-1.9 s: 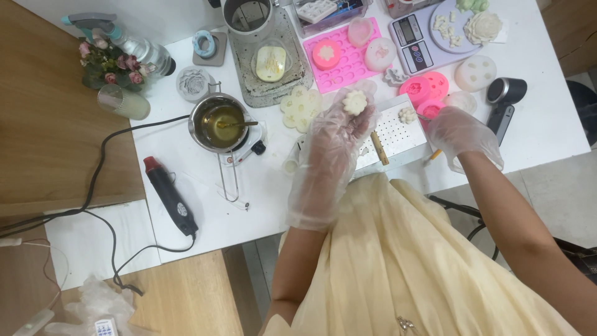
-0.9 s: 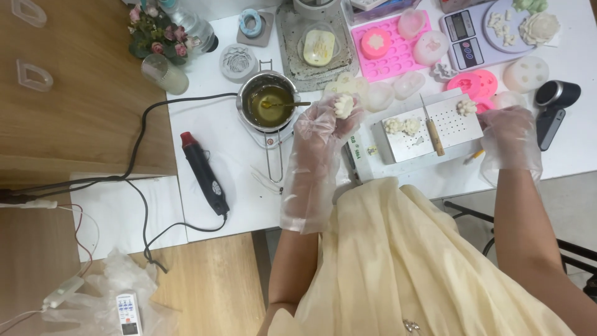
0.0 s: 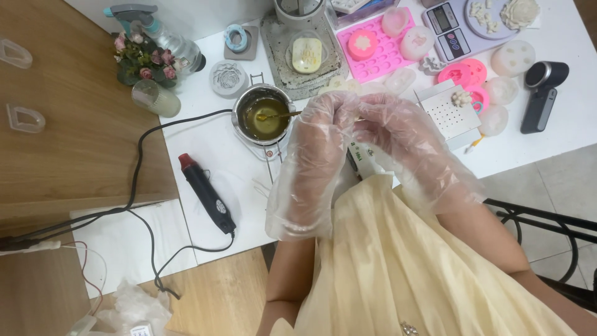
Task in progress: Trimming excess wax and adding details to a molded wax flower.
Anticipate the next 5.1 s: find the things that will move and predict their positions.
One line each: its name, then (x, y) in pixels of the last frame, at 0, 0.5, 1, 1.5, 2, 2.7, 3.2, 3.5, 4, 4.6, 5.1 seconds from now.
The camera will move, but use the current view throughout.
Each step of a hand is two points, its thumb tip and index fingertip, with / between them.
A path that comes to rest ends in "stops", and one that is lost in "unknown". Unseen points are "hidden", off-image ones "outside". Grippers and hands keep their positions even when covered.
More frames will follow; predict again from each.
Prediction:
cream wax flower: (349, 111) (348, 114) (343, 117) (274, 140) (264, 140) (271, 129) (264, 129) (266, 124) stops
gold spoon: (280, 115) (280, 115) (280, 115) (280, 115) (294, 109) (307, 99) (311, 100) (308, 94) (298, 106) (293, 108) (291, 111)
left hand: (344, 114)/(355, 106) (329, 114)/(328, 102) (327, 122)/(325, 108) (266, 149)/(262, 142) (256, 149)/(257, 143) (262, 141)/(264, 132) (258, 137)/(256, 131) (258, 132)/(258, 126) (259, 125)/(259, 121) stops
right hand: (368, 107)/(363, 102) (364, 107)/(360, 103) (353, 114)/(349, 107) (317, 94)/(318, 93) (309, 98)/(313, 100) (338, 92)/(339, 93) (342, 94)/(343, 95) (349, 85)/(348, 84) (334, 98)/(333, 99) (321, 105)/(318, 102) (315, 113)/(313, 108)

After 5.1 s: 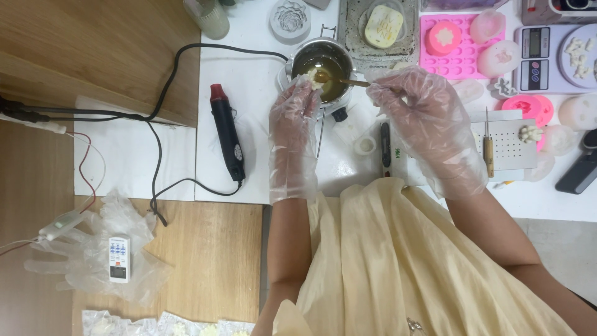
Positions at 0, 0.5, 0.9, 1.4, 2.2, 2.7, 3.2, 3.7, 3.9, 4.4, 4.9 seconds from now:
cream wax flower: (312, 82) (311, 78) (313, 83) (327, 87) (471, 134) (465, 155) (470, 157) (492, 162) stops
gold spoon: (351, 82) (362, 62) (361, 73) (337, 99) (330, 86) stops
left hand: (303, 85)/(304, 79) (300, 85)/(302, 76) (303, 88)/(303, 80) (310, 90)/(314, 81) (404, 129)/(403, 123) (410, 148)/(406, 145) (409, 149)/(403, 148) (408, 142)/(406, 146) (411, 146)/(406, 145) (391, 142)/(389, 143) (415, 154)/(414, 144)
right hand: (376, 94)/(376, 89) (411, 65)/(412, 66) (390, 72)/(387, 74) (351, 98)/(349, 91) (546, 179)/(543, 173) (570, 177)/(565, 171) (586, 164)/(577, 158) (577, 162)/(569, 155) (554, 165)/(547, 157) (536, 176)/(529, 170) (548, 174)/(542, 169)

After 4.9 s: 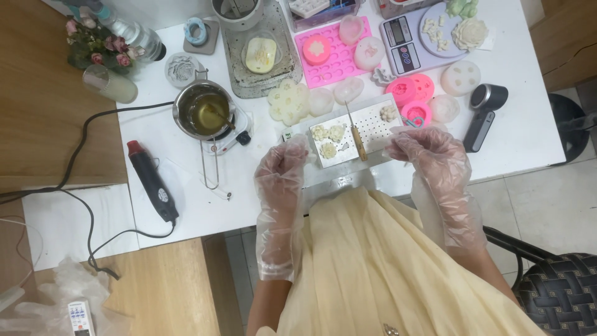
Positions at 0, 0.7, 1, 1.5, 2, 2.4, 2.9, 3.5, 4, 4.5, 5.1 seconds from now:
left hand: (297, 154)/(296, 145) (355, 160)/(361, 150) (341, 170)/(349, 172) (347, 169)/(342, 172) (346, 170)/(351, 164) (339, 173)/(346, 171) (346, 166)/(355, 161) (320, 135)/(316, 134) (389, 149)/(386, 129) (460, 156)/(448, 164) (435, 137)/(444, 126)
right hand: (405, 140)/(403, 137) (368, 163)/(355, 157) (365, 171)/(351, 168) (369, 170)/(353, 166) (367, 175)/(347, 165) (366, 178)/(343, 166) (371, 173)/(352, 162) (464, 139)/(457, 135) (463, 140)/(443, 135) (488, 146)/(464, 143) (502, 152)/(465, 134)

